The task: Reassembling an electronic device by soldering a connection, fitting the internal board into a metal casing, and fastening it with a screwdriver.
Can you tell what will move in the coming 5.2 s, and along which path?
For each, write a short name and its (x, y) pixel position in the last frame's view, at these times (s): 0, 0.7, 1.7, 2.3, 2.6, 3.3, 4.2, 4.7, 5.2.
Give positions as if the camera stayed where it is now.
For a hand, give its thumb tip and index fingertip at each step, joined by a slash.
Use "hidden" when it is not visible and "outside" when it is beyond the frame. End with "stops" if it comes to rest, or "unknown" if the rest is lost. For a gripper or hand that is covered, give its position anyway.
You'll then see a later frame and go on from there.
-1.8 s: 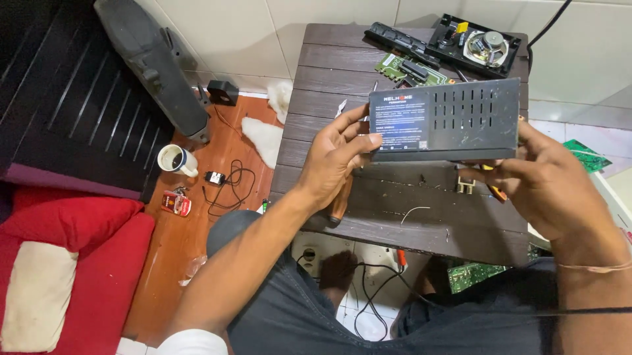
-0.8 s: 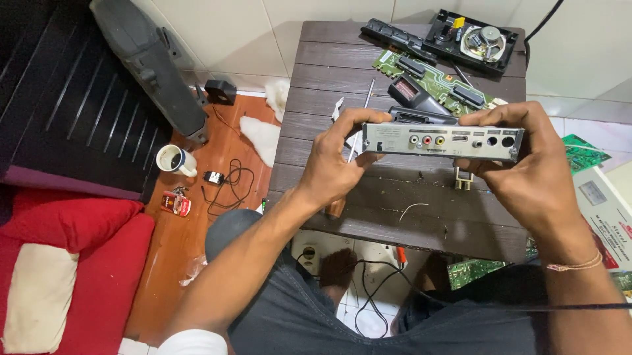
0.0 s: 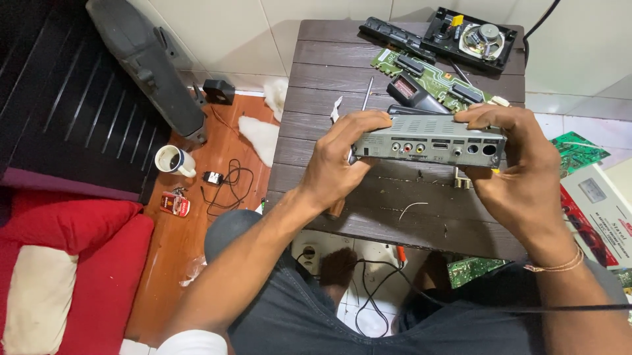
black metal set-top box: (431, 141) (463, 130) (502, 202) (489, 201) (481, 205) (474, 207) (474, 210) stops
left hand: (360, 160)/(388, 124) (418, 182)/(406, 158) (381, 150)/(376, 146) (400, 160)/(402, 154) (412, 170)/(412, 162) (411, 169)/(412, 163) (409, 167)/(411, 162) (409, 163)/(410, 155) (410, 163)/(411, 152)
right hand: (457, 166)/(479, 130) (491, 133)/(494, 108) (488, 139)/(476, 157) (472, 136)/(455, 158) (461, 144)/(447, 167) (454, 145)/(440, 168) stops

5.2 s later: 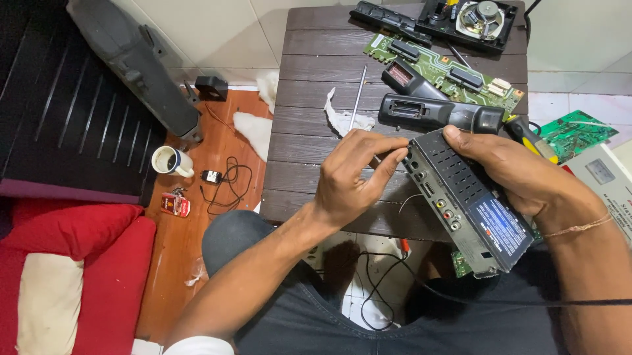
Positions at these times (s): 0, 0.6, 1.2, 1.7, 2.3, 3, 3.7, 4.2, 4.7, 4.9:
black metal set-top box: (469, 201) (468, 203) (465, 205) (462, 202) (463, 202) (461, 202) (461, 203) (461, 206) (457, 206) (455, 207)

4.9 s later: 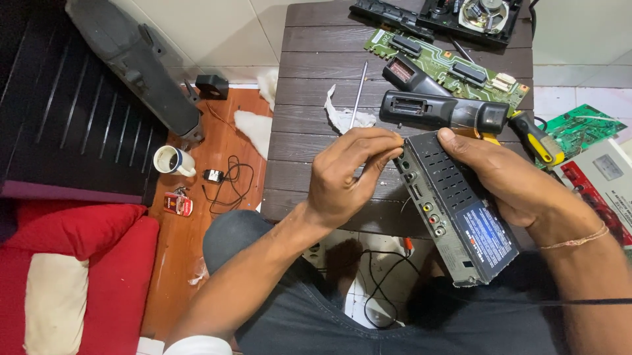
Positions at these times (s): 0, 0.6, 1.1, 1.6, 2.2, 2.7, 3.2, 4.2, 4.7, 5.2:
black metal set-top box: (457, 205) (455, 206) (449, 204) (447, 207) (451, 210) (453, 209) (451, 209) (451, 214) stops
right hand: (446, 135)/(426, 158) (444, 134)/(422, 162) (439, 137)/(418, 165) (431, 140)/(412, 158) (432, 143)/(427, 151) (432, 143)/(414, 146) (430, 145)/(416, 149) stops

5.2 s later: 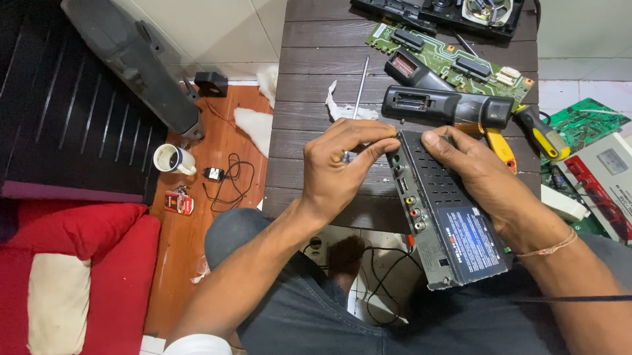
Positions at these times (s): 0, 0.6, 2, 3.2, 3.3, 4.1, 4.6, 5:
black metal set-top box: (447, 208) (450, 204) (438, 199) (448, 199) (452, 203) (452, 213) stops
left hand: (394, 147)/(394, 135) (393, 144)/(394, 127) (385, 145)/(388, 134) (395, 139)/(395, 132) (397, 135)/(402, 121) (405, 146)/(407, 131) (391, 141)/(391, 140) (360, 126)/(360, 133)
right hand: (430, 137)/(420, 143) (433, 133)/(420, 141) (431, 137)/(431, 135) (431, 130)/(417, 157) (430, 129)/(420, 154) (435, 131)/(416, 154) (434, 126)/(416, 149) (441, 124)/(422, 144)

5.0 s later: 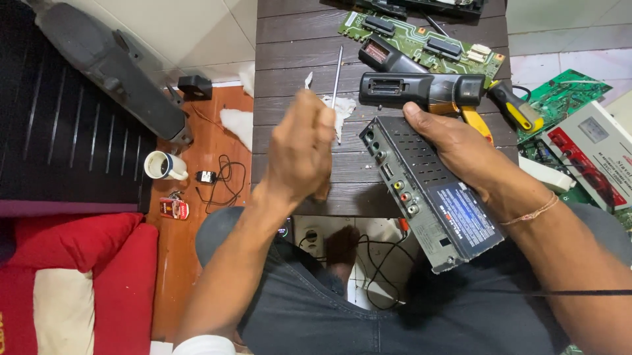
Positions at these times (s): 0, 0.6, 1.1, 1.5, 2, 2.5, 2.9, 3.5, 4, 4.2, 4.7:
black metal set-top box: (432, 193) (436, 163) (434, 161) (433, 162) stops
left hand: (326, 114)/(330, 121) (428, 236)/(444, 221) (422, 228)/(433, 216) (421, 228)/(431, 221) (414, 230)/(429, 223) (418, 239)/(424, 227) (419, 240)/(431, 227) (417, 242)/(430, 226) (417, 240)/(425, 229) stops
right hand: (411, 106)/(397, 129) (430, 90)/(407, 108) (429, 90)/(409, 110) (427, 92)/(408, 111) (425, 94)/(406, 116) stops

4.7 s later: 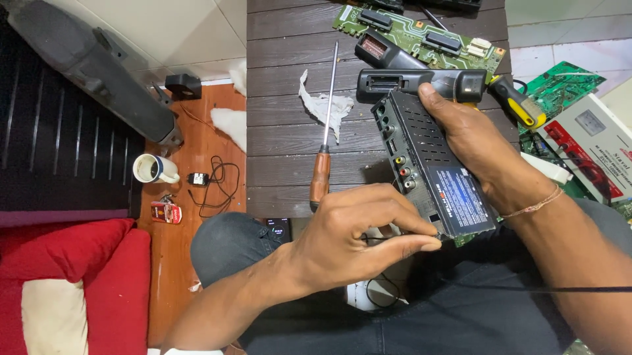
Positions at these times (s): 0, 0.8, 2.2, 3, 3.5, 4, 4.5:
left hand: (427, 246)/(429, 236) (426, 251)/(433, 225) (420, 247)/(430, 233) (425, 256)/(432, 230) (423, 250)/(430, 228) (420, 247)/(423, 228) (414, 245)/(425, 227)

